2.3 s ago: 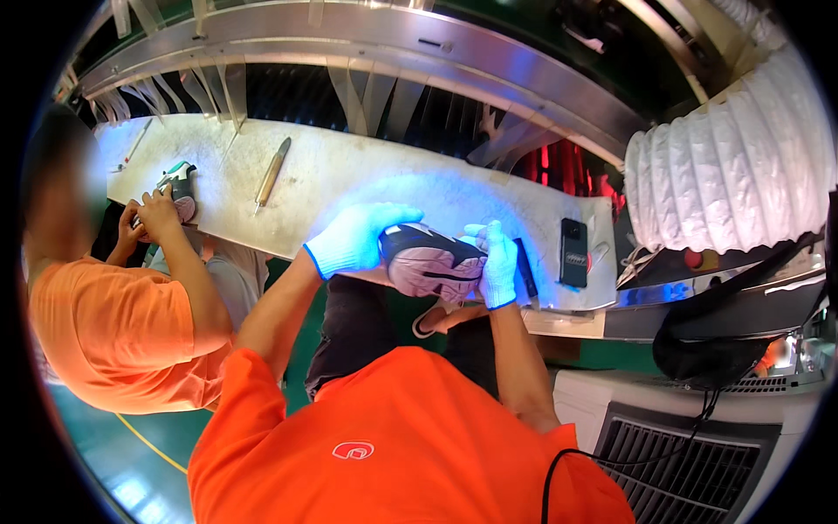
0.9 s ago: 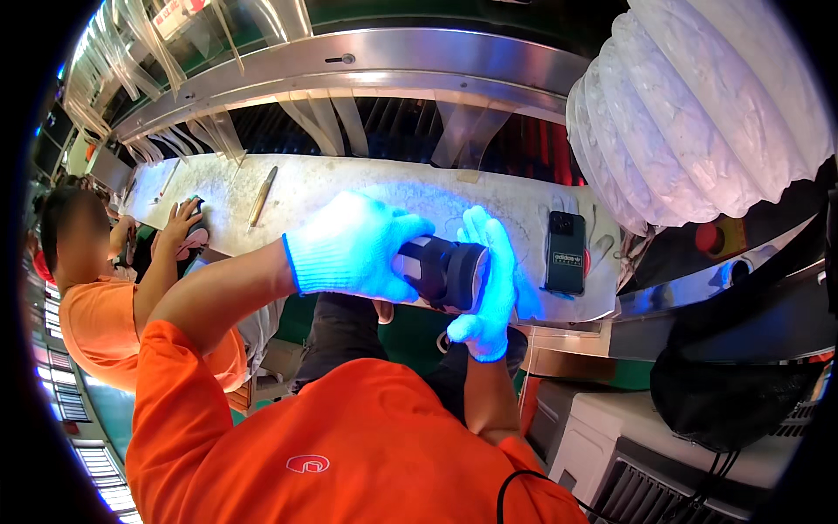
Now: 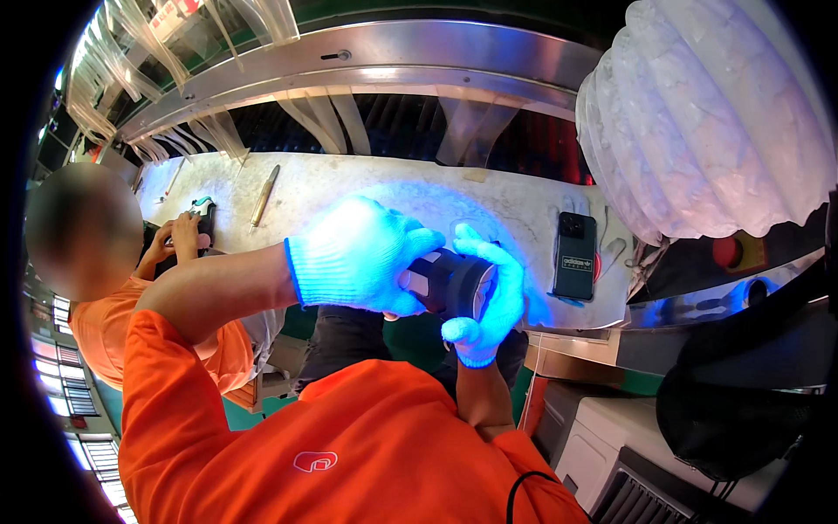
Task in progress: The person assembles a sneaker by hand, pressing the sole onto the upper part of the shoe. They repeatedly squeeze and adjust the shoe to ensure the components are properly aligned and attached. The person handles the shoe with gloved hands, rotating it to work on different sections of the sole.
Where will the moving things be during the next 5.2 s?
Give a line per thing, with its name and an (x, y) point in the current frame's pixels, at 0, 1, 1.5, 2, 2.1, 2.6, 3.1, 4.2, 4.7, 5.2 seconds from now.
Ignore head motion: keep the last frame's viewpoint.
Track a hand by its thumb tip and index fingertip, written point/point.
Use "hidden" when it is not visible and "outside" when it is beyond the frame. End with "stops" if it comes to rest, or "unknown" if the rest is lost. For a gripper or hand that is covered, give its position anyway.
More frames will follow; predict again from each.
grey and black sneaker on a green last: (448, 282) (471, 297) (445, 328) (440, 321) (436, 320) (377, 286) (361, 280) (352, 278) stops
black-handled scraper knife: (479, 270) (479, 270) (479, 270) (479, 270) (479, 270) (479, 270) (467, 301) (384, 276) (371, 275) (364, 264)
left hand: (409, 310)/(427, 245) (433, 313)/(444, 263) (428, 361)/(434, 312) (444, 359)/(440, 324) (442, 362)/(438, 324) (371, 349)/(340, 234) (350, 333)/(332, 239) (352, 328)/(333, 249) (344, 313)/(335, 256) (346, 308)/(331, 245)
right hand: (447, 341)/(480, 238) (483, 311)/(502, 260) (490, 356)/(489, 307) (493, 355)/(488, 322) (485, 352)/(483, 322) (461, 277)/(507, 244) (475, 243)/(472, 247) (443, 218)/(411, 237) (423, 220)/(394, 236) (395, 208)/(376, 225)

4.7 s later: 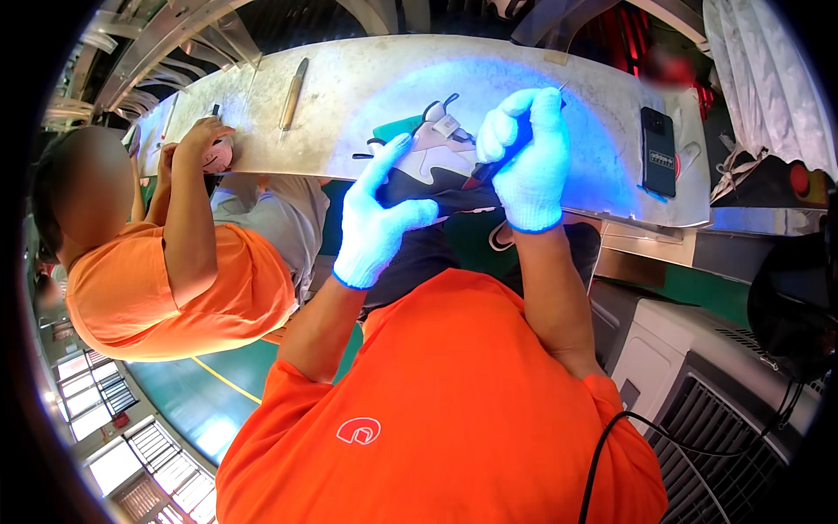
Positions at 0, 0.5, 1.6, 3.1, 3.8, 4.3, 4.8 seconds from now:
grey and black sneaker on a green last: (432, 164) (429, 161) (443, 145) (513, 154) (520, 157) stops
black-handled scraper knife: (504, 152) (487, 139) hidden (566, 117) (571, 153) (604, 157) (604, 157)
left hand: (434, 210)/(407, 143) (434, 203)/(399, 132) (442, 177)/(417, 108) (492, 206)/(492, 92) (513, 207)/(497, 98) (495, 208)/(502, 99) (492, 207)/(499, 109)
right hand: (548, 91)/(509, 109) (507, 77)/(480, 98) (471, 177)/(495, 146) (531, 126)/(531, 120) (601, 94)/(581, 96) (509, 210)/(569, 150) (491, 204)/(559, 156)

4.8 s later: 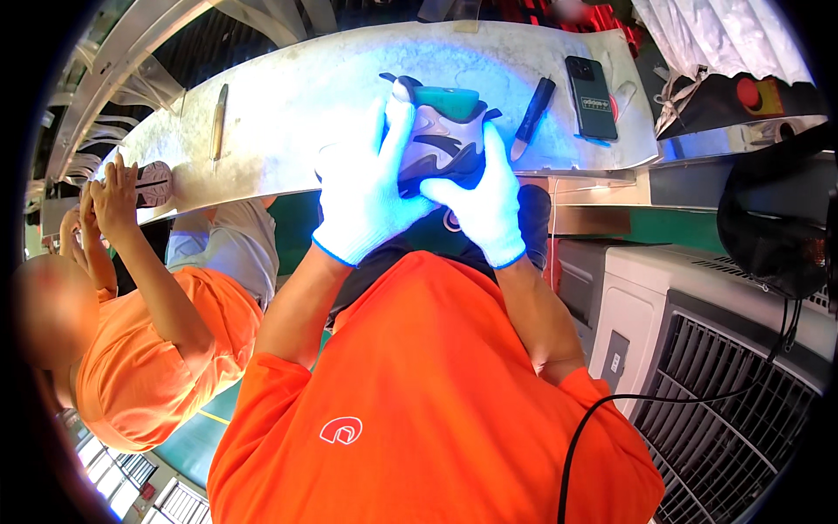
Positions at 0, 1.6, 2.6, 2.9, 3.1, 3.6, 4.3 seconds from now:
grey and black sneaker on a green last: (439, 138) (427, 153) (425, 165) (438, 151) (407, 149) (423, 144) (423, 162)
left hand: (423, 189)/(405, 90) (429, 203)/(400, 118) (418, 217)/(394, 148) (429, 210)/(416, 124) (365, 201)/(316, 126) (396, 199)/(363, 119) (435, 203)/(391, 126)
right hand: (421, 187)/(484, 124) (455, 198)/(457, 168) (471, 201)/(445, 171) (430, 176)/(448, 136) (441, 163)/(458, 129) (441, 167)/(462, 132) (484, 189)/(470, 178)

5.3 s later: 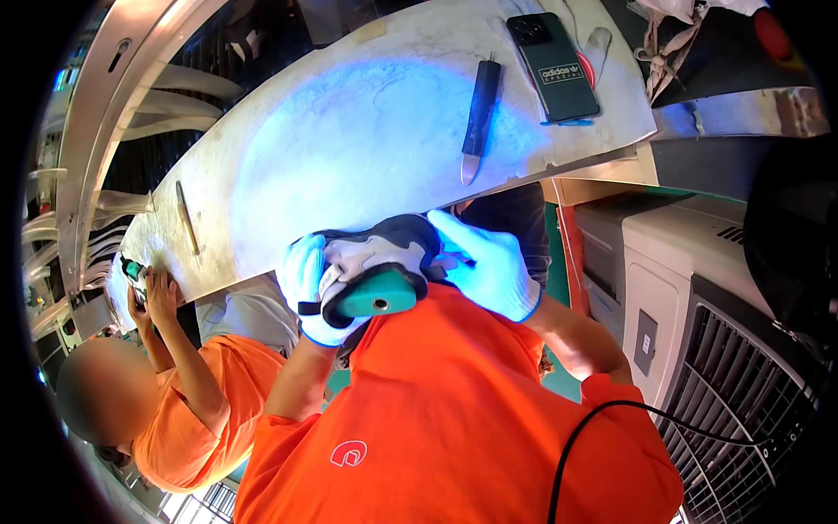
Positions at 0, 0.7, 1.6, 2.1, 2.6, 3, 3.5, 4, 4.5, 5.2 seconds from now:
grey and black sneaker on a green last: (373, 269) (369, 261) (364, 210) (378, 229) (355, 164) (352, 162) (342, 136) (344, 136) (347, 151) hidden
black-handled scraper knife: (479, 118) (479, 118) (479, 118) (479, 118) (479, 118) (479, 118) (468, 140) (421, 165) (483, 113) (487, 168)
left hand: (379, 285)/(346, 252) (385, 287)/(335, 231) (284, 241)/(270, 187) (299, 230)/(267, 200) (299, 211)/(287, 184) (340, 221)/(281, 153) (336, 195)/(301, 140) (333, 196)/(296, 139) (346, 214)/(295, 162) (312, 207)/(283, 192)
right hand: (441, 262)/(433, 215) (436, 261)/(408, 209) (422, 246)/(401, 163) (419, 237)/(402, 181) (420, 108)/(451, 74) (465, 100)/(493, 51) (446, 115)/(459, 105) (411, 169)/(443, 167) (458, 121)/(478, 85) unknown

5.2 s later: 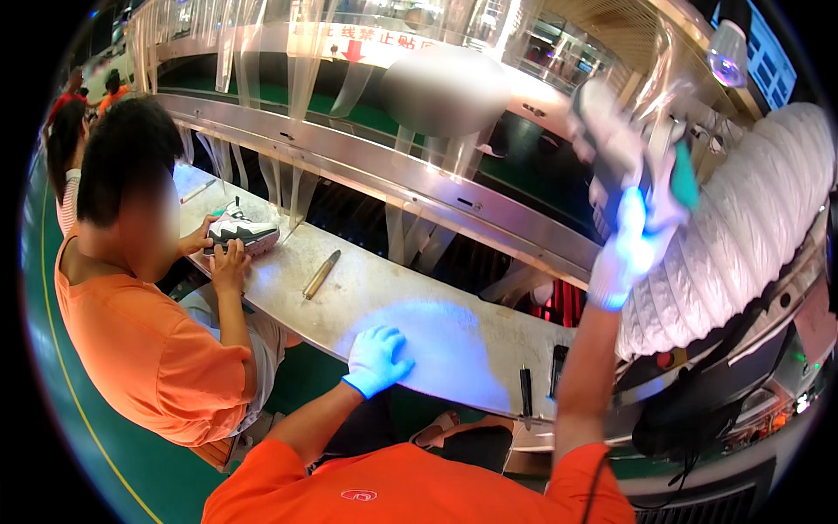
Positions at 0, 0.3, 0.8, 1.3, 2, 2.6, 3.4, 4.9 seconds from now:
grey and black sneaker on a green last: (631, 164) (606, 80) (590, 73) (572, 65) (572, 65) (572, 65) hidden hidden
grey sneaker upper on a green last: hidden hidden hidden hidden (442, 337) (446, 352) (426, 363) (477, 377)
black and pink shoe sole: hidden hidden hidden hidden hidden (596, 202) (473, 374) (479, 427)
left hand: (409, 360)/(399, 336) (414, 360)/(404, 340) (408, 361)/(400, 340) (414, 361)/(403, 342) (455, 362)/(435, 317) (451, 385)/(434, 336) (426, 415)/(406, 368) (458, 414)/(471, 408)
right hand: (633, 193)/(653, 186) (600, 74)/(634, 76) (467, 295)/(470, 291) (539, 283)/(546, 281) (512, 339)/(518, 321) (599, 209)/(602, 204) (454, 433)/(470, 413) (489, 423)/(498, 408)

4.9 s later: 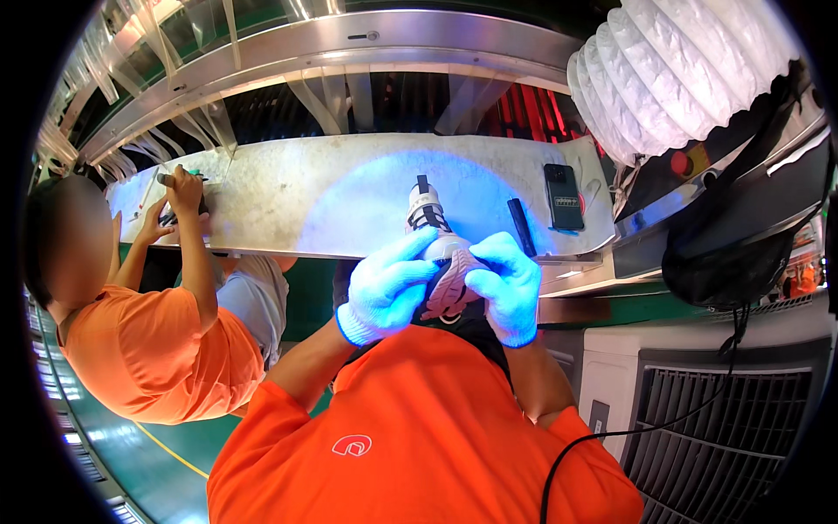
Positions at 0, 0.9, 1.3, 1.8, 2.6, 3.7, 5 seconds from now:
grey sneaker upper on a green last: (429, 223) (427, 238) (427, 235) (428, 233) (427, 233) (428, 233) (402, 230)
black and pink shoe sole: (452, 286) (439, 292) (442, 287) (439, 286) (432, 292) (416, 282) (397, 277)
left hand: (422, 275)/(431, 264) (437, 304)/(415, 293) (439, 298)/(416, 291) (438, 296)/(413, 287) (422, 297)/(427, 256) (418, 305)/(411, 253) (379, 276)/(372, 242)
right hand: (464, 277)/(469, 255) (440, 302)/(452, 283) (444, 296)/(453, 281) (440, 292)/(451, 274) (423, 297)/(456, 251) (403, 296)/(437, 244) (387, 291)/(415, 254)

